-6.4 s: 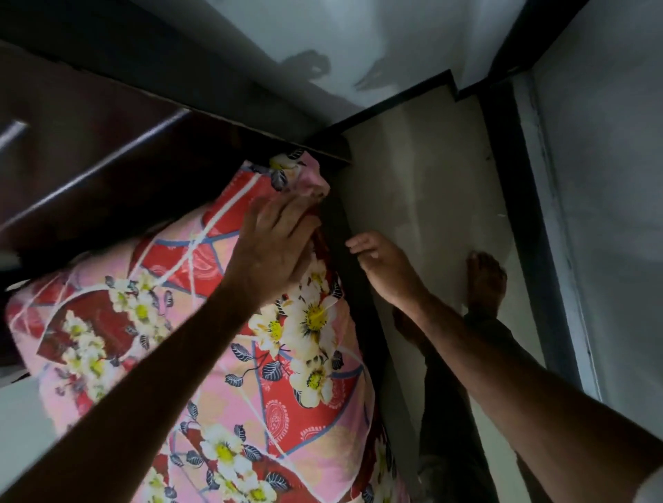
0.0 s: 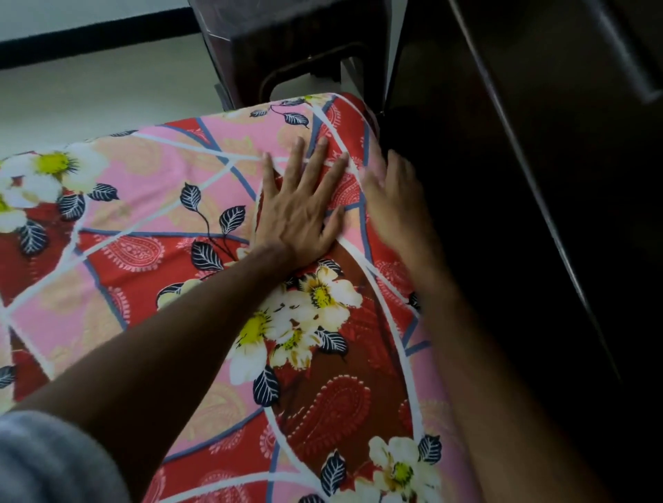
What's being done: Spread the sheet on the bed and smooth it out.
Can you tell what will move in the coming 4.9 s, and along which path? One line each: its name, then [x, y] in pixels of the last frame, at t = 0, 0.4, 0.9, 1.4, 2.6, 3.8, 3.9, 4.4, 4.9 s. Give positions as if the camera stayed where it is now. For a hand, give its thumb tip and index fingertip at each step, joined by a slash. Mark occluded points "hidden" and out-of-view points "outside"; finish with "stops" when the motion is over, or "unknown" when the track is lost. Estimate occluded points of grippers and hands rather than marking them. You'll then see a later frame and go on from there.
pink and red floral bedsheet: [238, 311] [150, 371] outside outside outside outside outside outside outside
left hand: [343, 204]/[338, 153] [313, 289]/[307, 242] outside outside outside outside outside outside outside
right hand: [361, 176]/[383, 151] [369, 218]/[403, 186] [383, 470]/[401, 412] outside outside outside outside outside outside

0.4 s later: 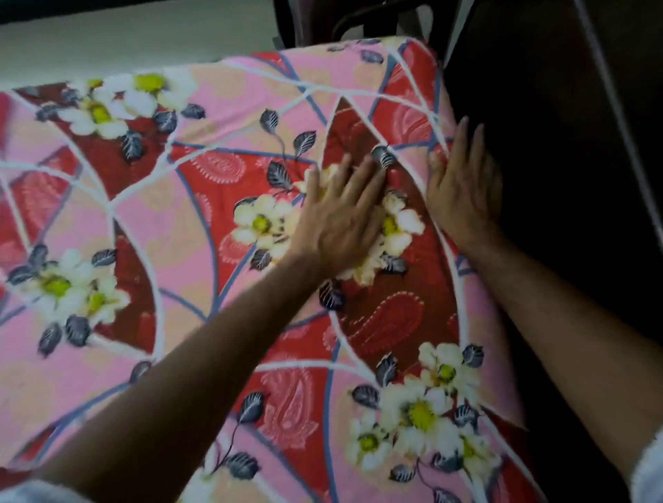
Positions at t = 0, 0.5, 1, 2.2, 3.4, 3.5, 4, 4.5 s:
pink and red floral bedsheet: [228, 270] [219, 376] [247, 435] outside outside outside outside outside
left hand: [381, 209]/[376, 170] [362, 464]/[382, 427] [393, 482]/[401, 414] outside outside outside outside outside
right hand: [437, 154]/[471, 127] [432, 368]/[454, 321] outside outside outside outside outside outside

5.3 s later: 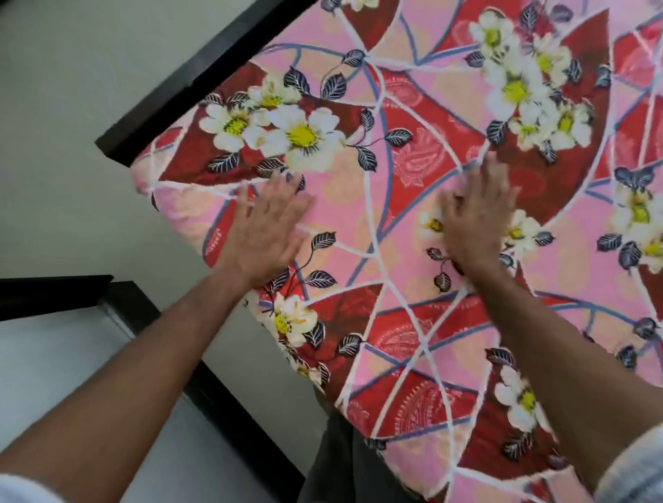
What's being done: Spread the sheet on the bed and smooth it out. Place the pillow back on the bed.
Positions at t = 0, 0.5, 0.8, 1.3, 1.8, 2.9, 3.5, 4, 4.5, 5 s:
pink and red floral bedsheet: [487, 249] [464, 221] [463, 218] [442, 212] [524, 237] [524, 280] [291, 71] stops
left hand: [300, 232]/[304, 189] [211, 143]/[187, 118] [192, 109]/[195, 130] [184, 55]/[202, 60] [287, 120]/[311, 94] [464, 264]/[463, 233] [49, 185]/outside unknown
right hand: [448, 192]/[473, 168] [239, 207]/[234, 162] [346, 91]/[367, 59] [131, 216]/[125, 188] [399, 162]/[413, 135] [564, 346]/[598, 310] [475, 240]/outside unknown

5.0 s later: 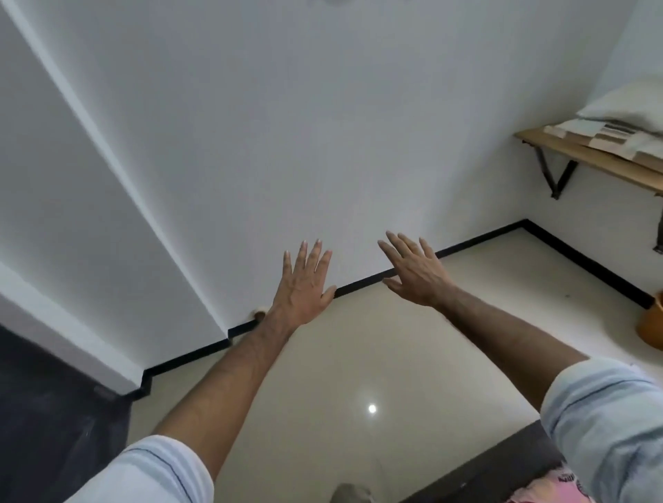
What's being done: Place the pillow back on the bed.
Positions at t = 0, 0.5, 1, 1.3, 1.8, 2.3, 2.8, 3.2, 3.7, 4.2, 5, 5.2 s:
plain white pillow: [632, 106] [632, 106] [632, 106] [632, 106] outside outside outside outside outside outside hidden hidden
left hand: [333, 285]/[324, 250] [414, 196]/[411, 176] [515, 152]/[518, 133] [575, 130]/[578, 113] [644, 113]/[638, 112] [647, 106]/[624, 116] [661, 98]/[637, 111] [654, 100]/[637, 107] outside outside unknown
right hand: [383, 279]/[383, 241] [448, 205]/[451, 178] [545, 150]/[555, 128] [601, 132]/[611, 110] outside outside outside outside outside outside unknown

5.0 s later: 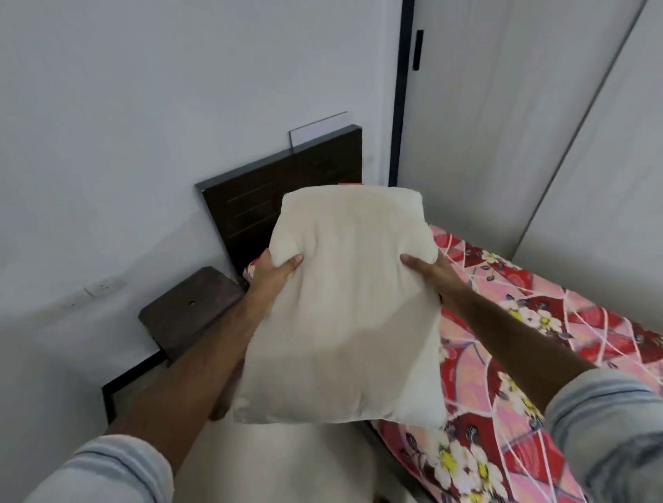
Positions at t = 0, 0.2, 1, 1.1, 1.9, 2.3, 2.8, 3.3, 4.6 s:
plain white pillow: [347, 301] [324, 267] [307, 231] [307, 229] [326, 226] [318, 226] stops
left hand: [303, 253]/[286, 245] [290, 217]/[276, 212] [281, 178]/[277, 175] [285, 179]/[281, 175] [306, 200]/[309, 192] [323, 208]/[332, 193] [379, 271]/[402, 250] outside unknown
right hand: [403, 259]/[409, 246] [371, 223]/[378, 217] [324, 198]/[335, 200] [325, 202]/[336, 205] [337, 207]/[347, 204] [341, 209]/[359, 193] [398, 289]/[440, 272] outside unknown

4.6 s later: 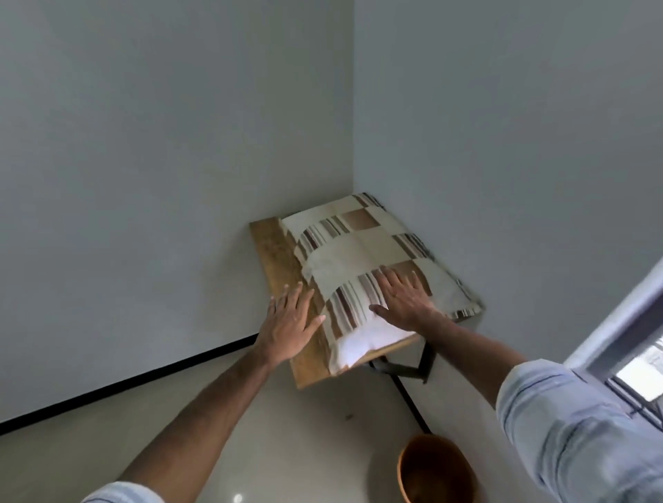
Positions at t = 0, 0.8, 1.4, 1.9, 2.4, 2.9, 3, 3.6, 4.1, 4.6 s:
brown and cream patterned pillow: [368, 270] [361, 263] [349, 265] [253, 331] outside hidden hidden hidden hidden hidden
left hand: [326, 312]/[309, 289] [330, 244]/[312, 237] [307, 247]/[294, 263] [173, 338]/[148, 374] unknown
right hand: [370, 303]/[376, 267] [376, 236]/[395, 226] [347, 212]/[351, 215] [219, 264]/[217, 271] outside unknown

